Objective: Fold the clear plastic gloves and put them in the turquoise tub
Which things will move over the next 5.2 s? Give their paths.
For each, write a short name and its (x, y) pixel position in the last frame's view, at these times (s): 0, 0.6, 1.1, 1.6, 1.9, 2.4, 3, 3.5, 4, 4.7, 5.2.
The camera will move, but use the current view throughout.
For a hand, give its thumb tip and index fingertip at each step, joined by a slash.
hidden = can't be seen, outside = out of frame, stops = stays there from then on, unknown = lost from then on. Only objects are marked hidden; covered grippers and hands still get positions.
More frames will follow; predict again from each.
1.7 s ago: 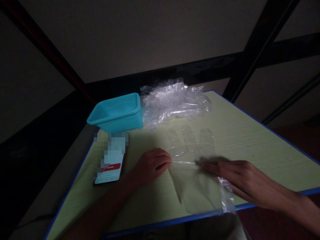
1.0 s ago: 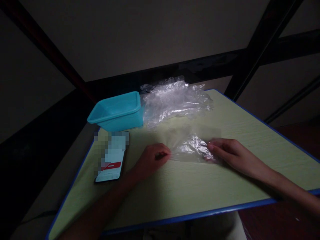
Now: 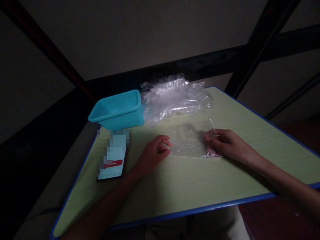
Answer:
left hand: (169, 153)/(170, 142) (169, 152)/(170, 141) (169, 152)/(171, 142) (169, 155)/(170, 141) (170, 156)/(171, 141) (169, 156)/(171, 143) (169, 155)/(171, 142) (162, 164)/(180, 146) (160, 162)/(178, 144) (170, 159)/(172, 138) (171, 160)/(173, 138)
right hand: (203, 139)/(205, 142) (208, 140)/(209, 132) stops

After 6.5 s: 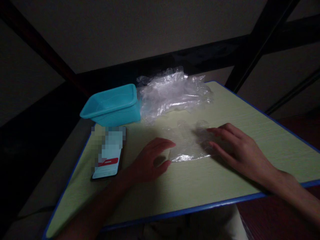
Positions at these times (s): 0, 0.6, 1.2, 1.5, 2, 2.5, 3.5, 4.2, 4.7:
left hand: (169, 160)/(176, 147) (172, 166)/(178, 144) (166, 155)/(175, 143) (167, 155)/(175, 144) (179, 182)/(185, 154) (182, 187)/(187, 156) (183, 189)/(189, 157) (182, 189)/(189, 158) (183, 191)/(190, 159)
right hand: (212, 144)/(206, 133) (185, 206)/(174, 158) (183, 202)/(170, 164) (182, 203)/(169, 163) (196, 192)/(191, 148) (203, 188)/(202, 147) (199, 167)/(189, 140) (186, 153)/(172, 139) (188, 147)/(177, 130)

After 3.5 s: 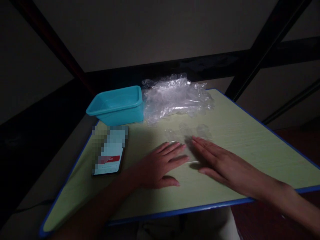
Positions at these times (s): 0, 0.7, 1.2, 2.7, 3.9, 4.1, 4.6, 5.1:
clear plastic glove: (189, 143) (189, 143) (191, 143) (188, 145) (188, 138) (194, 143) (201, 160) (185, 154)
left hand: (182, 190)/(188, 159) (181, 190)/(188, 160) (182, 191)/(189, 161) (175, 169)/(176, 163) (168, 152)/(171, 153) (169, 153)/(172, 156) (165, 144)/(161, 147) (162, 141)/(158, 142)
right hand: (198, 169)/(190, 143) (185, 155)/(173, 141) (188, 150)/(178, 133) (213, 164)/(199, 162) (214, 141)/(210, 146) (223, 138)/(222, 142) (207, 132)/(211, 138) (193, 133)/(193, 129)

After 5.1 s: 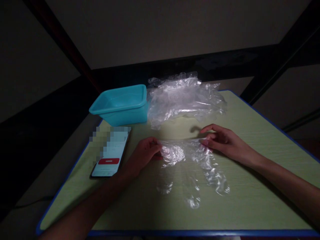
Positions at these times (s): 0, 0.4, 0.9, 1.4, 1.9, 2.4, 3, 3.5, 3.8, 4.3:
clear plastic glove: (189, 165) (188, 165) (188, 168) (189, 169) (192, 157) (191, 159) (185, 168) (183, 166) (183, 164) (184, 160)
left hand: (165, 146)/(160, 147) (161, 145)/(160, 140) (164, 148)/(161, 139) (166, 150)/(164, 140) (165, 146)/(161, 138) (155, 141)/(154, 137) (157, 142)/(156, 139) stops
right hand: (200, 141)/(200, 135) (202, 142)/(201, 138) (206, 150)/(204, 148) (203, 150)/(200, 154) (208, 141)/(207, 143) (212, 150)/(209, 155) (204, 157)/(190, 145) (200, 172)/(184, 143) unknown

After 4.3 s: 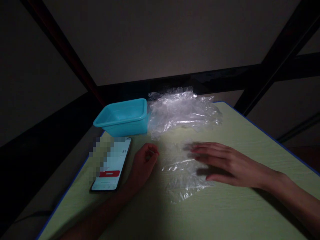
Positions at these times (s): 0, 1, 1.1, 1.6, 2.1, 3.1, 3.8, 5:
clear plastic glove: (183, 171) (186, 171) (186, 171) (186, 171) (187, 168) (188, 170) (187, 170) (185, 164)
left hand: (157, 154)/(157, 152) (177, 182)/(176, 156) (177, 183)/(175, 156) (174, 181)/(180, 164) (179, 195)/(186, 187) (182, 193)/(187, 187) (182, 193)/(185, 188) (188, 206)/(183, 177)
right hand: (205, 179)/(192, 160) (200, 178)/(187, 148) (200, 178)/(187, 148) (206, 174)/(196, 167) (211, 185)/(213, 187) (214, 186)/(209, 190) (211, 186)/(214, 191) (215, 174)/(214, 183)

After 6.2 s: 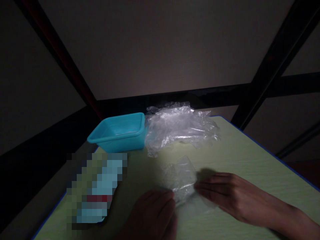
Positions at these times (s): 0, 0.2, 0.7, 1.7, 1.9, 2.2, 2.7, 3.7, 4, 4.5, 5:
clear plastic glove: (183, 187) (184, 188) (187, 190) (181, 180) (181, 179) (181, 177) (182, 177) (182, 178) (182, 180) stops
left hand: (172, 211)/(178, 205) (169, 211)/(175, 200) (169, 212)/(172, 192) (161, 196)/(162, 172) (161, 197)/(161, 172) (161, 200)/(163, 173) (160, 196)/(164, 177) (162, 198)/(163, 177) (160, 199)/(162, 175) (162, 202)/(162, 182) (164, 208)/(163, 207)
right hand: (208, 198)/(193, 192) (210, 196)/(196, 192) (214, 193)/(204, 195) (193, 168)/(205, 179) (193, 167)/(204, 178) (194, 166)/(204, 177) (195, 166)/(205, 177) (195, 166)/(205, 177) (195, 166)/(200, 175) stops

